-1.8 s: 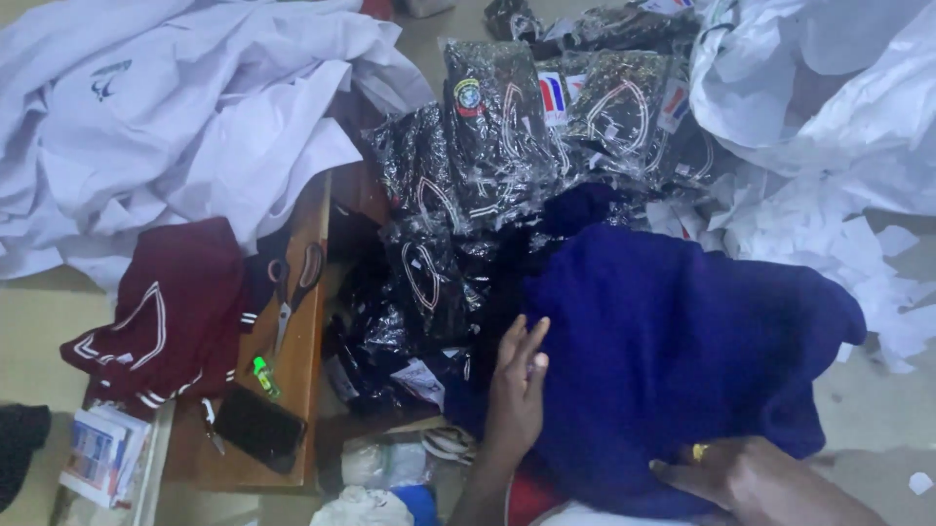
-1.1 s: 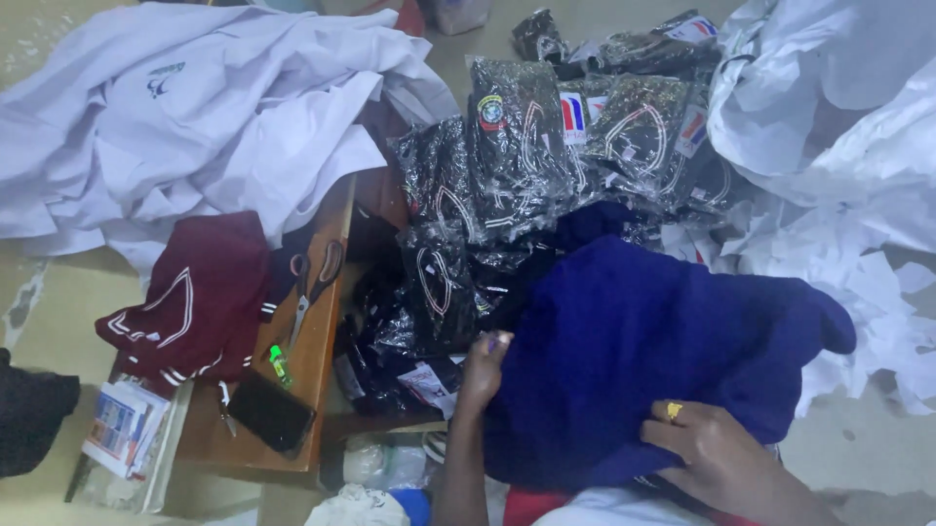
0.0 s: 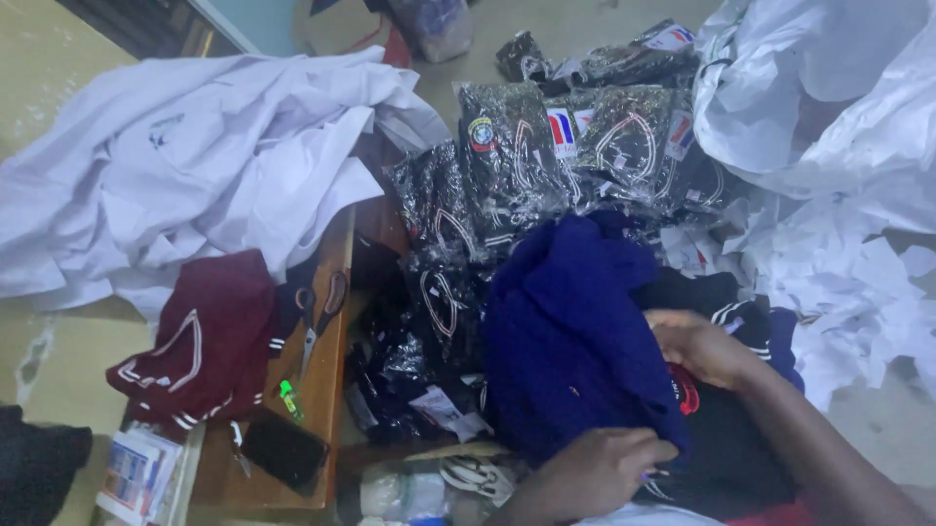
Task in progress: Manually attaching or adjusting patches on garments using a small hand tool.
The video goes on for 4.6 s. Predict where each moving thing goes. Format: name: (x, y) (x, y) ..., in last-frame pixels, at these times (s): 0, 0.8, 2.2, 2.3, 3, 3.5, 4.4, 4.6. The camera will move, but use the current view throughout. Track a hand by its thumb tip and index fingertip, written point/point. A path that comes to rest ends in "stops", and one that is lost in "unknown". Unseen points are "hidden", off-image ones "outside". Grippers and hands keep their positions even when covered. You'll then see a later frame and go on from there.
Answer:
blue sweater with round embroidered crest: (578, 336) (609, 344) (633, 352) stops
purple-handled thread snips: (645, 479) (620, 451) (582, 362) (607, 379) (600, 379) (598, 378) (606, 375) (596, 377)
left hand: (646, 474)/(674, 454) (631, 471)/(645, 463) (603, 355)/(595, 337) (616, 378)/(598, 334) (611, 390)/(612, 359) (610, 389)/(611, 358) (607, 379)/(611, 354) (629, 388)/(610, 345)
right hand: (659, 313)/(645, 319) (732, 347)/(730, 326) (686, 407)/(661, 358) (695, 404)/(674, 359) (702, 404)/(673, 375) stops

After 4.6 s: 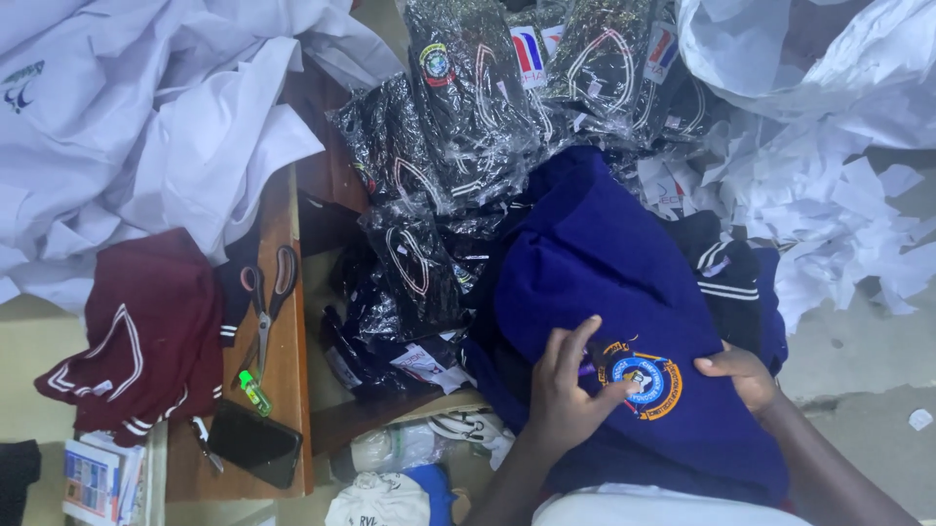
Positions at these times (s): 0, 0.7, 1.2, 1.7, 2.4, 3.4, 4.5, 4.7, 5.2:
purple-handled thread snips: (591, 365) (596, 353) (547, 323) (595, 364) (586, 338) (598, 340) (610, 366) (612, 382) (629, 381)
left hand: (627, 375)/(605, 328) (621, 342)/(618, 325) (569, 308)/(558, 285) (593, 370)/(600, 342) (583, 345)/(600, 329) (601, 353)/(611, 332) (616, 369)/(606, 349) (628, 387)/(609, 363) (640, 391)/(618, 368)

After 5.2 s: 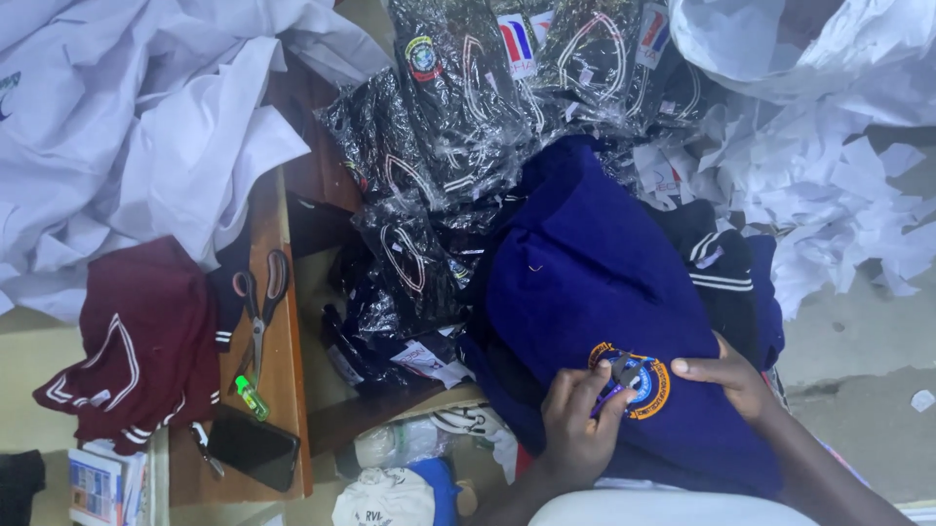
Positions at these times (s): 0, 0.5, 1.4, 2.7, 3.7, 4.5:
purple-handled thread snips: (617, 380) (621, 382) (605, 369) (613, 353) (613, 356) (619, 351)
left hand: (629, 389)/(606, 367) (629, 393)/(611, 370) (606, 376)/(602, 354) (608, 362)/(612, 346) (612, 362)/(614, 350) (617, 358)/(621, 344)

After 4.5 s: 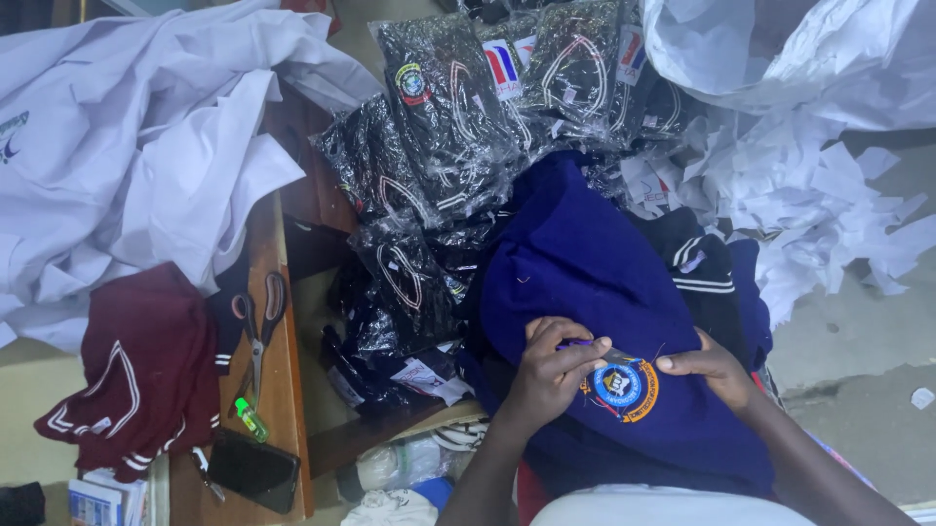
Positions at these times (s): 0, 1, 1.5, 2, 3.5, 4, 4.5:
purple-handled thread snips: (605, 354) (602, 358) (607, 363) (602, 357) (599, 373) (600, 373) (588, 361)
left hand: (604, 360)/(607, 346) (602, 366)/(612, 354) (608, 371)/(611, 360) (609, 363)/(616, 357) (597, 379)/(593, 359) (596, 374)/(595, 358) (592, 366)/(595, 355)
right hand: (647, 363)/(634, 331) (655, 361)/(630, 325) (657, 354)/(646, 337) (643, 360)/(643, 348) (681, 363)/(648, 333) stops

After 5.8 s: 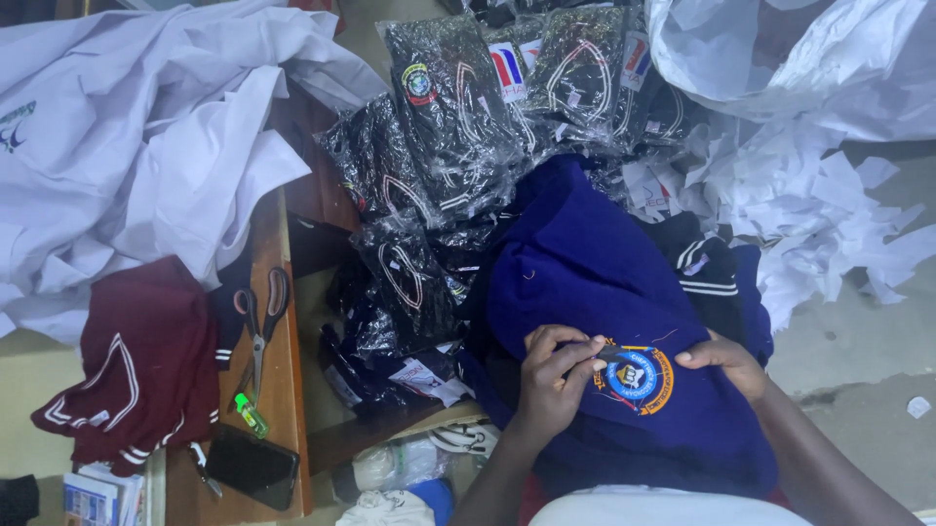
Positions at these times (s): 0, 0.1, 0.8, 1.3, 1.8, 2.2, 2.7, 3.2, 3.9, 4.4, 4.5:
purple-handled thread snips: (605, 354) (605, 354) (610, 357) (599, 381) (604, 386) (607, 388) (604, 374) (602, 376) (608, 375) (600, 374) (600, 374)
left hand: (602, 357)/(601, 343) (600, 359)/(598, 345) (602, 357)/(615, 347) (594, 385)/(597, 368) (602, 391)/(607, 373) (599, 390)/(599, 380) (599, 376)/(602, 363) stops
right hand: (679, 362)/(645, 328) (678, 359)/(647, 332) (685, 362)/(651, 331) (681, 348)/(656, 327) (683, 343)/(659, 335) (679, 345)/(657, 330) (680, 345)/(657, 337) (678, 348)/(663, 341) (681, 348)/(659, 332) stops

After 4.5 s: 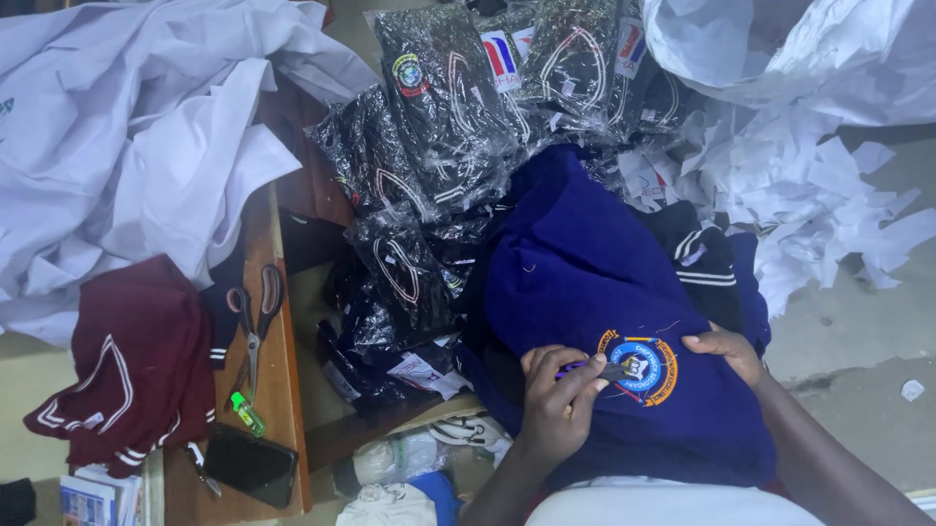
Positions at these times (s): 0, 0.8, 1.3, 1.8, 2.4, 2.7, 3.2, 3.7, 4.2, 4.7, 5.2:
purple-handled thread snips: (603, 370) (602, 372) (607, 371) (610, 374) (611, 370) (606, 373) (608, 374) (608, 377) (598, 376) (624, 391) (579, 380)
left hand: (599, 377)/(603, 359) (599, 379)/(602, 361) (603, 377)/(607, 361) (601, 378)/(609, 359) (596, 374)/(608, 354) (605, 378)/(605, 359) (604, 380)/(604, 362) (606, 382)/(610, 362) (602, 384)/(598, 347) (619, 375)/(632, 372) (571, 377)/(589, 353)
right hand: (682, 341)/(655, 322) (678, 352)/(661, 336) (681, 362)/(669, 337) (681, 347)/(651, 330) (683, 348)/(652, 329) (681, 350)/(648, 331) (679, 350)/(647, 332) (679, 349)/(645, 331) (680, 349)/(649, 329) (678, 350)/(647, 331) (677, 349)/(643, 324)

